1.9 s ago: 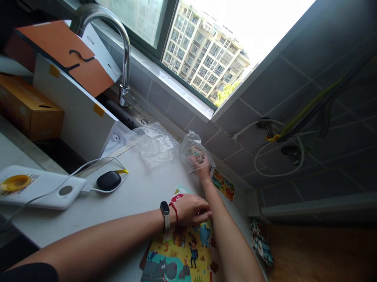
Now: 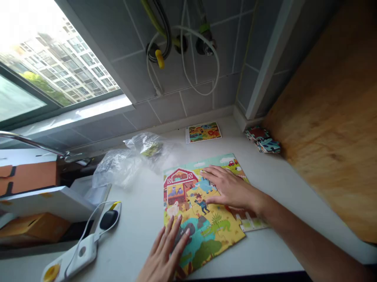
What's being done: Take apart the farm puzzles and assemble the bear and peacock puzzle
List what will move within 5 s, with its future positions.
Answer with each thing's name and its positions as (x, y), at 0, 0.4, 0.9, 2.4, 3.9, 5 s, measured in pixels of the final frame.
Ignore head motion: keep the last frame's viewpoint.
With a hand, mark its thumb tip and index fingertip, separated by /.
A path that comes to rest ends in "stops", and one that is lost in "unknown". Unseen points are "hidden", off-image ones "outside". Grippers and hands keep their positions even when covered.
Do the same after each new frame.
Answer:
yellow hippo and crocodile puzzle: (203, 219) (203, 220) (197, 209) (195, 205) (197, 204) (197, 208)
left hand: (181, 267)/(188, 233) (182, 261)/(183, 228) (179, 244)/(172, 206) (166, 230)/(169, 207) (165, 206)/(169, 190) (163, 232)/(174, 203)
right hand: (207, 202)/(199, 175) (212, 210)/(197, 180) (206, 193)/(198, 173) (209, 172)/(205, 166) (216, 200)/(212, 188) (218, 201)/(210, 186)

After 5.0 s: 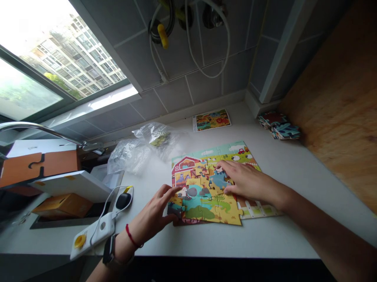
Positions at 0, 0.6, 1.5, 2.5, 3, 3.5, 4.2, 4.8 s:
left hand: (172, 214)/(182, 188) (172, 217)/(183, 196) (176, 203)/(171, 207) (208, 171)/(197, 158) (205, 174)/(204, 157) (198, 166)/(200, 158) (210, 176)/(202, 153) (210, 176)/(202, 157)
right hand: (226, 188)/(218, 173) (224, 189)/(223, 177) (220, 184)/(211, 164) (208, 174)/(209, 173) (219, 152)/(223, 148) (218, 152)/(222, 149) (214, 158)/(217, 154) (219, 149)/(228, 144)

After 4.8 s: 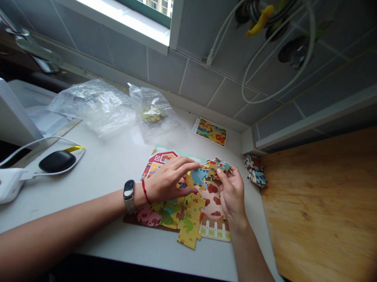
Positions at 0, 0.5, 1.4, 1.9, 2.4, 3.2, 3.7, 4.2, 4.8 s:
yellow hippo and crocodile puzzle: (186, 204) (186, 205) (187, 205) (190, 206) (195, 206) (196, 204) (193, 205) (191, 204) (196, 206)
left hand: (196, 188)/(202, 167) (194, 191)/(203, 167) (170, 196)/(189, 190) (192, 190)/(197, 188) (197, 173)/(195, 170) (201, 180)/(204, 169) (184, 190)/(196, 166) (159, 199)/(183, 180) (190, 188)/(198, 174)
right hand: (218, 168)/(224, 166) (204, 173)/(203, 168) (201, 174)/(204, 169) (202, 174)/(203, 171) (205, 182)/(197, 174) (209, 174)/(208, 170) (188, 187)/(189, 181) (198, 177)/(201, 165) (194, 184)/(194, 170)

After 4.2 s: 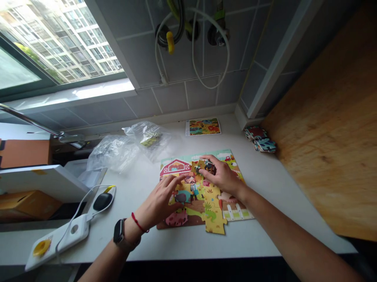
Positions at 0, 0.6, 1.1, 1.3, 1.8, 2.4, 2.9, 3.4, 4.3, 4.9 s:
yellow hippo and crocodile puzzle: (204, 196) (208, 196) (210, 197) (208, 196) (196, 187) (200, 183) (203, 171) (203, 171) (198, 175) (207, 174)
left hand: (178, 202)/(187, 178) (197, 183)/(195, 168) (217, 241)/(219, 195) (211, 239)/(215, 192) (190, 216)/(189, 181) (198, 202)/(196, 176) (199, 189)/(190, 159) (198, 178)/(188, 155) (199, 186)/(193, 152) (197, 172)/(189, 151)
right hand: (200, 170)/(200, 160) (201, 178)/(195, 167) (203, 172)/(201, 162) (203, 171)/(201, 161) (204, 171)/(201, 161) (198, 178)/(196, 166) (201, 167)/(203, 164) (210, 175)/(198, 160) (194, 181)/(190, 169) (201, 179)/(199, 172)

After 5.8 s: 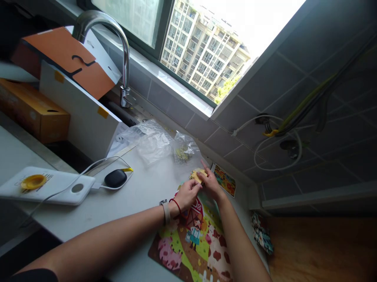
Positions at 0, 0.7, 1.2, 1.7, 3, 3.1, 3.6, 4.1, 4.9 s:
small clear plastic bag: (186, 151) (189, 155) (192, 158) hidden (196, 158) stops
yellow hippo and crocodile puzzle: (199, 175) (193, 166) (189, 160) hidden (196, 159) stops
left hand: (203, 183)/(199, 188) (201, 173)/(205, 174) (200, 172)/(209, 174) (202, 176)/(209, 180) unknown

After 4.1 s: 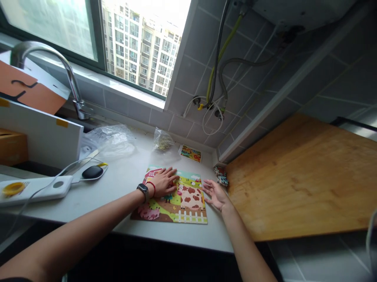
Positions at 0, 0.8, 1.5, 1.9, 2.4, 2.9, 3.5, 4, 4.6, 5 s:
bunch of mint-green sky puzzle pieces: (196, 178) (198, 179) (197, 174) (198, 173) (198, 171) (196, 171) (200, 172) (199, 175) (204, 173) (203, 173)
left hand: (176, 188)/(179, 178) (176, 187)/(179, 178) (184, 180)/(186, 172) (192, 175)/(195, 167) (191, 170)/(192, 166) (192, 172)/(192, 169) (193, 176)/(196, 167) (193, 180)/(196, 174) (195, 190)/(197, 193) (194, 187)/(197, 188)
right hand: (208, 180)/(204, 181) (199, 174)/(198, 177) (197, 175)/(200, 172) (197, 173)/(197, 172) (201, 170)/(200, 170) (199, 171)/(196, 171) (201, 173)/(203, 170) (199, 176)/(199, 174) (204, 172)/(206, 168) (203, 173)/(205, 169)

